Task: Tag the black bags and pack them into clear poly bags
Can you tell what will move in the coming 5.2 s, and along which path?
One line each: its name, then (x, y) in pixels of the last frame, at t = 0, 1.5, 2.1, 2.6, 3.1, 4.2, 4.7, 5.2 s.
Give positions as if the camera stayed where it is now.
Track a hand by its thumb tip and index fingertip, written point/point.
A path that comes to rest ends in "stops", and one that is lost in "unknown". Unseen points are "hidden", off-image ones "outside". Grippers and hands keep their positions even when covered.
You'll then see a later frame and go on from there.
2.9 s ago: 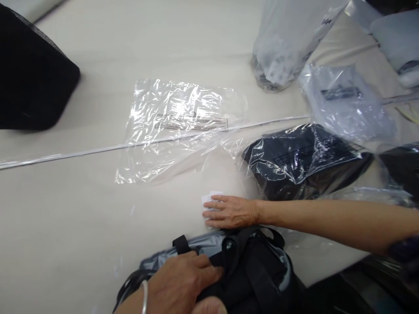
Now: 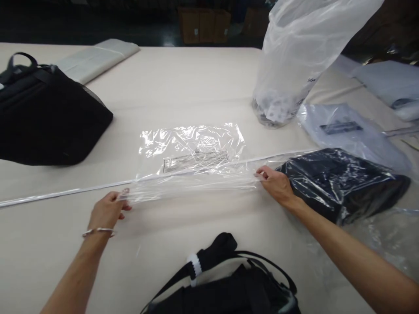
black fabric bag: (226, 290) outside outside (242, 262) (243, 259) (250, 197) (254, 209) (245, 198)
clear poly bag: (191, 166) (220, 307) outside (247, 284) (250, 273) (256, 213) (257, 222) (253, 214)
left hand: (132, 193)/(125, 201) outside outside outside (288, 281)/(302, 265) (206, 263)/(212, 263) (256, 227)/(267, 213) (259, 192)/(262, 175)
right hand: (256, 176)/(257, 176) outside outside (306, 260)/(312, 277) (321, 296)/(313, 290) (251, 210)/(234, 207) (275, 209)/(266, 211) (280, 255)/(276, 260)

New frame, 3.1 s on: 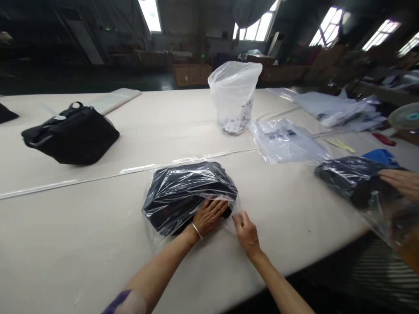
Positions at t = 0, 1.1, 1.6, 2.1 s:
black fabric bag: (190, 197) (196, 165) (193, 166) (192, 166)
clear poly bag: (191, 201) (196, 173) (194, 172) (193, 169)
left hand: (223, 216)/(229, 204) (174, 217)/(179, 219) (203, 186)/(209, 177) (208, 168)/(208, 157)
right hand: (236, 217)/(238, 221) (205, 181)/(193, 179) (209, 170)/(207, 174) (209, 192)/(208, 196)

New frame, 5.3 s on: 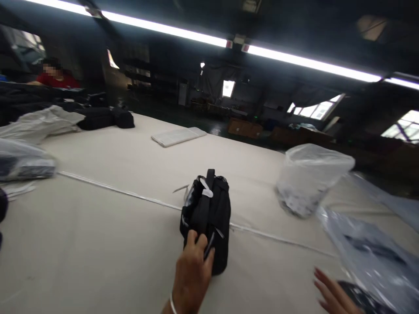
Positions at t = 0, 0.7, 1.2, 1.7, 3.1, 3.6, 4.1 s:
black fabric bag: (206, 222) outside outside outside outside outside outside
left hand: (206, 248)/(207, 246) outside/(290, 304) unknown
right hand: (314, 275)/(301, 259) outside/(322, 293) outside outside outside unknown

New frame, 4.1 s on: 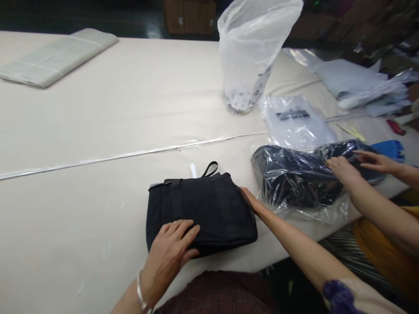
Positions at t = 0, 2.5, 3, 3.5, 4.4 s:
clear poly bag: hidden (285, 122) (283, 120) (231, 132) (180, 122)
right hand: (232, 184)/(235, 190) (281, 131)/(283, 131) (288, 123)/(290, 126) (201, 133)/(204, 135) (168, 107)/(172, 110)

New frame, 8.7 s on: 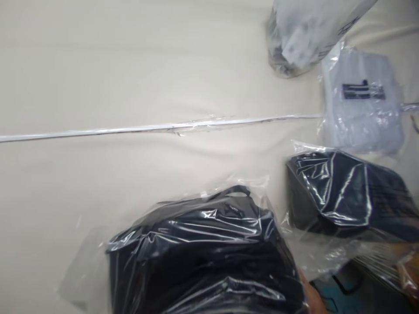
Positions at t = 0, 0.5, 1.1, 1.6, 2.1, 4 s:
black fabric bag: hidden (219, 245) (213, 266) (218, 282) (257, 274) (230, 243)
clear poly bag: hidden (216, 243) (207, 244) (209, 251) (240, 242) (229, 232)

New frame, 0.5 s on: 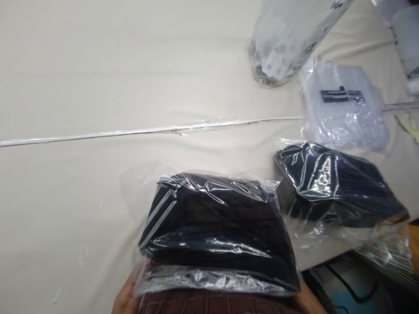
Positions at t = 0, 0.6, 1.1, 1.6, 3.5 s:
black fabric bag: (217, 234) (208, 236) (208, 235) (237, 228) (219, 214)
clear poly bag: (215, 231) (204, 223) (203, 220) (228, 214) (223, 213)
left hand: (141, 283)/(148, 265) outside/(215, 312) (232, 243)/(248, 232) (260, 227)/(275, 213) unknown

